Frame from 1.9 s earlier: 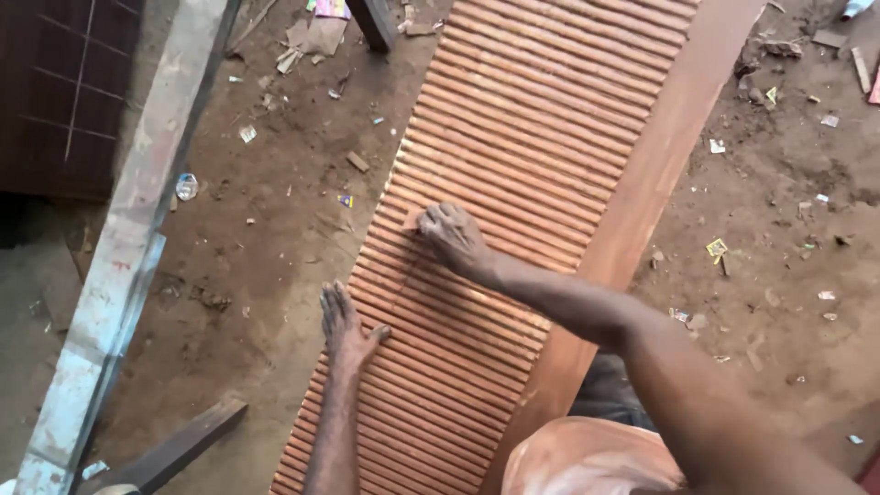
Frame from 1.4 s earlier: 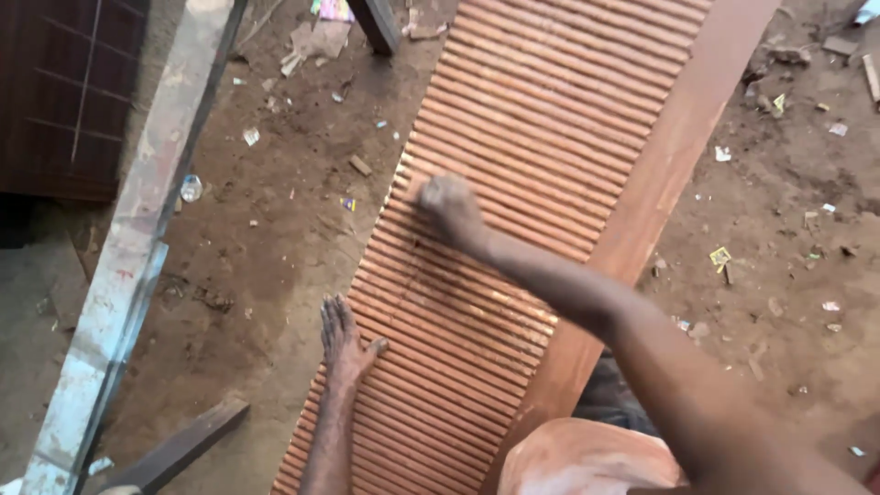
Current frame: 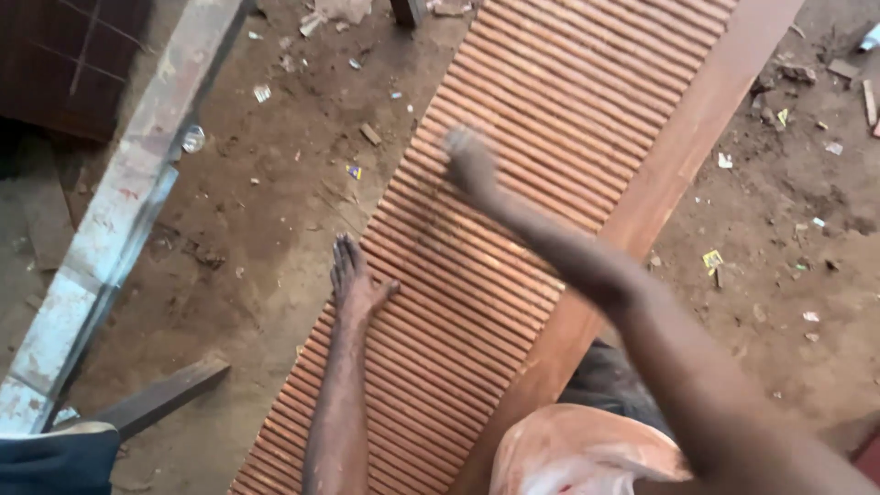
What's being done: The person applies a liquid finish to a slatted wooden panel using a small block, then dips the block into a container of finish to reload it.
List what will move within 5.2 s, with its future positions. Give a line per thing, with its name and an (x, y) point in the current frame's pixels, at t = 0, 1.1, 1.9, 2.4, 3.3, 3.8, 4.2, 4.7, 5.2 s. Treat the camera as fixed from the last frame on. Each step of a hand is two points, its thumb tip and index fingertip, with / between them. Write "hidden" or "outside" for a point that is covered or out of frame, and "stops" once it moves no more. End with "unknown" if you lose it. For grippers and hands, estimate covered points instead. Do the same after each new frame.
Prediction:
small flat rectangular scraper block coated in brown finish: (452, 139) (439, 201) (564, 121) (548, 147) (497, 286) (560, 235) (448, 293) (517, 243) (555, 209)
left hand: (397, 282)/(345, 236) (399, 262)/(346, 215) (374, 308)/(314, 267) (372, 306)/(312, 259) (364, 305)/(311, 260) (389, 302)/(333, 273) (464, 367)/(459, 352) (417, 364)/(410, 345) (406, 325)/(398, 311)
right hand: (454, 157)/(453, 154) (450, 209)/(449, 207) (556, 140)/(552, 139) (557, 163)/(551, 158) (509, 299)/(503, 288) (570, 234)/(554, 221) (472, 286)/(462, 286) (537, 252)/(537, 244) (568, 222)/(560, 196)

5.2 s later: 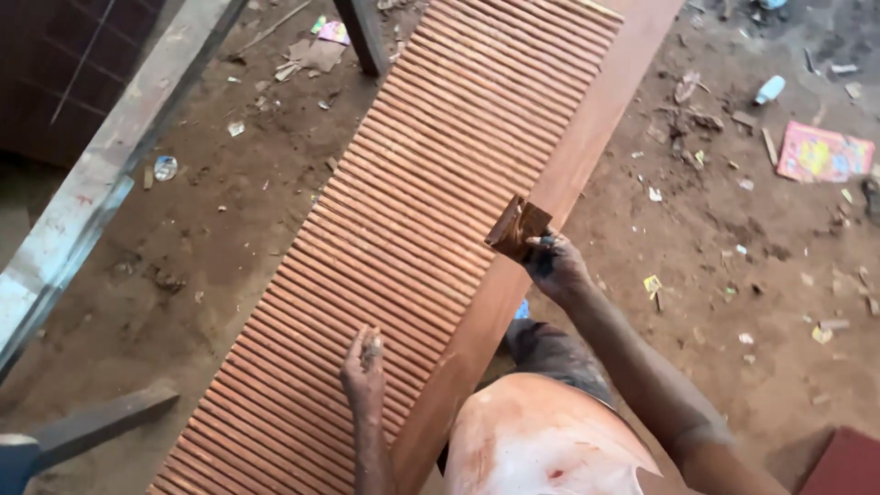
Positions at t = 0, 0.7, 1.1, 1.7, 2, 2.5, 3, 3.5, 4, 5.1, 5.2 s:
small flat rectangular scraper block coated in brown finish: (518, 228) (544, 147) (620, 76) outside outside outside outside outside outside outside outside
left hand: (375, 343)/(366, 329) (349, 300)/(332, 288) (393, 214)/(363, 190) (419, 151)/(381, 116) (412, 93)/(370, 69) outside outside outside outside outside outside
right hand: (530, 240)/(523, 217) (561, 151)/(559, 141) (633, 71)/(631, 52) outside outside outside outside outside outside outside outside

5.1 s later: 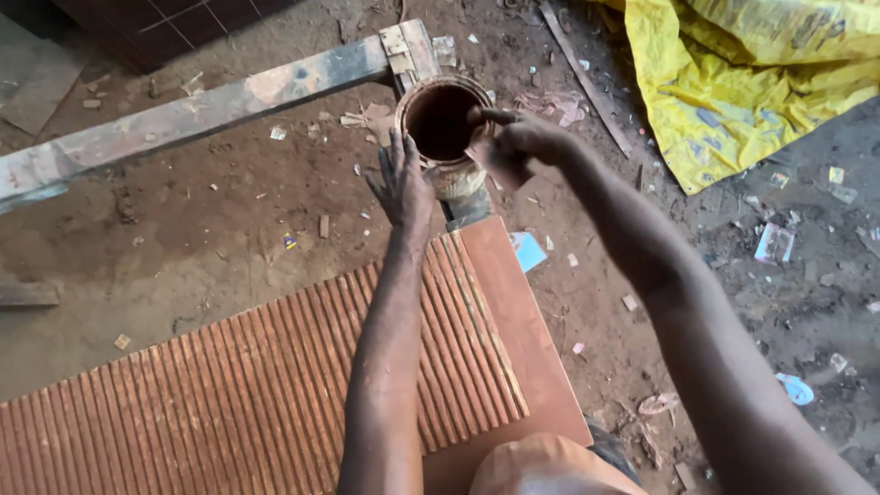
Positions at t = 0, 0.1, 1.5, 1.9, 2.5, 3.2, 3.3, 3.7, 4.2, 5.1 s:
small flat rectangular scraper block coated in brown finish: (500, 161) (511, 163) (523, 190) (528, 165) (514, 163) (521, 189) (523, 193) (527, 211) (462, 321) (383, 386)
left hand: (436, 170)/(408, 135) (438, 171)/(410, 135) (437, 173)/(409, 136) (436, 172)/(411, 134) (437, 170)/(410, 131) (432, 173)/(409, 134) (430, 173)/(408, 133) (429, 176)/(394, 137) (397, 344)/(390, 320) (375, 415)/(378, 404)
right hand: (500, 154)/(467, 125) (504, 146)/(470, 126) (504, 168)/(465, 137) (501, 154)/(475, 141) (492, 154)/(458, 130) (499, 146)/(467, 137) (500, 151)/(478, 145) (535, 195)/(510, 175) (478, 327)/(485, 320) (450, 268)/(429, 242)

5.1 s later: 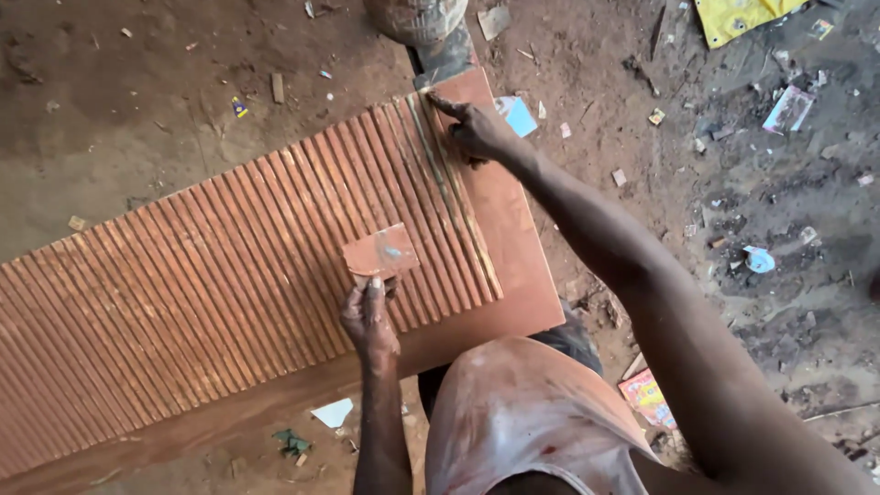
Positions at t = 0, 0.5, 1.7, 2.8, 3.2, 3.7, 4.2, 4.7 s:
small flat rectangular scraper block coated in brown finish: (381, 254) (395, 251) (413, 265) (427, 279) (428, 294) (431, 315) (421, 314) (412, 312)
left hand: (374, 283)/(377, 272) (384, 279)/(387, 268) (399, 288)/(403, 283) (408, 298)/(414, 290) (410, 314)/(413, 306) (416, 335)/(418, 326) (413, 337)/(404, 322) (394, 329)/(387, 321)
right hand: (456, 127)/(431, 93) (491, 211)/(459, 174) (453, 91)/(413, 61) (545, 272)/(519, 237) (559, 294)/(535, 263) (560, 308)/(531, 273) (483, 153)/(461, 118) (474, 109)/(442, 75)

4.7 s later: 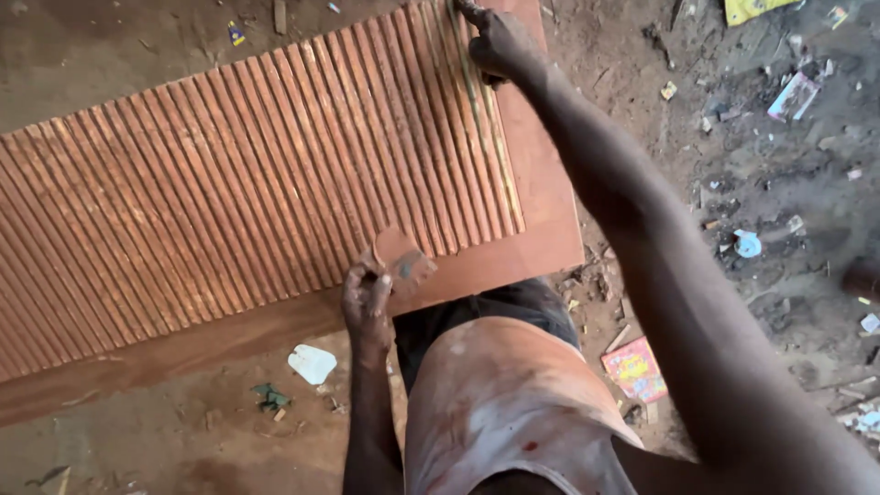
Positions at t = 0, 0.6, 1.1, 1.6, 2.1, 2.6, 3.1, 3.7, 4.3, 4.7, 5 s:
small flat rectangular scraper block coated in brown finish: (403, 258) (395, 256) (406, 272) (370, 261) (371, 280) (377, 270) (367, 267) (386, 274) (353, 266) (355, 265) (352, 246)
left hand: (383, 275)/(376, 266) (374, 267)/(372, 258) (384, 274)/(396, 263) (347, 268)/(350, 263) (351, 284)/(358, 273) (352, 275)/(359, 273) (344, 271)/(350, 263) (365, 277)/(378, 269) (331, 270)/(342, 267) (335, 269)/(344, 264) (331, 249)/(341, 245)
right hand: (490, 41)/outside (521, 276)/(499, 234) (455, 316)/(420, 287) (478, 117)/(460, 67) (513, 248)/(493, 204) (467, 96)/(436, 44) (479, 181)/(455, 141) (455, 303)/(422, 260) (420, 122)/(407, 79) (431, 121)/(403, 78) (488, 283)/(459, 246)

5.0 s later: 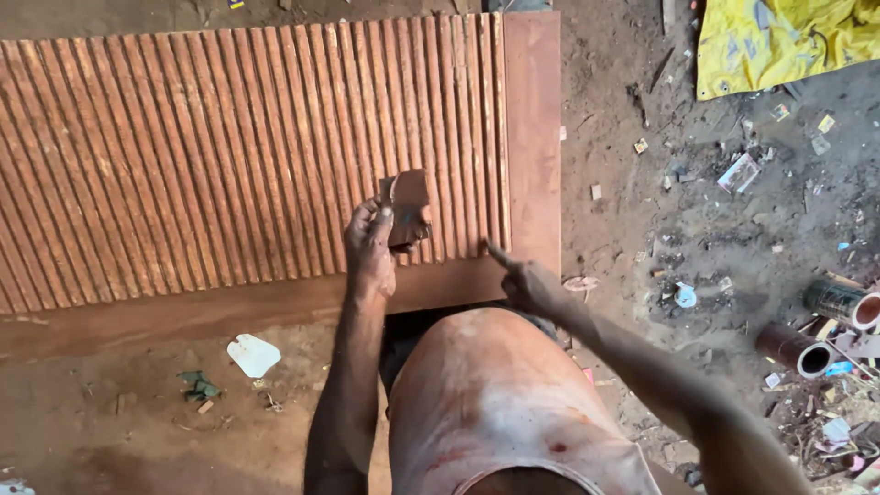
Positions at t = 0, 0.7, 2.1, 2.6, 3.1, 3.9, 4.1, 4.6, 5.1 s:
small flat rectangular scraper block coated in brown finish: (406, 206) (411, 206) (477, 184) (483, 177) (527, 192) (495, 134) (487, 136) (505, 138) (528, 162)
left hand: (386, 205)/(393, 204) (392, 201)/(393, 197) (462, 182)/(470, 177) (470, 173)/(478, 167) (519, 183)/(528, 179) (481, 128)/(494, 124) (473, 126)/(482, 122) (488, 129)/(492, 127) (520, 149)/(526, 149)
right hand: (509, 272)/(489, 233) (500, 84)/(479, 38) (554, 93)/(553, 47) (569, 129)/(552, 89) (591, 275)/(577, 241) (559, 177)/(558, 164) (589, 58)/(578, 16) (596, 135)/(583, 95) (594, 250)/(581, 214)

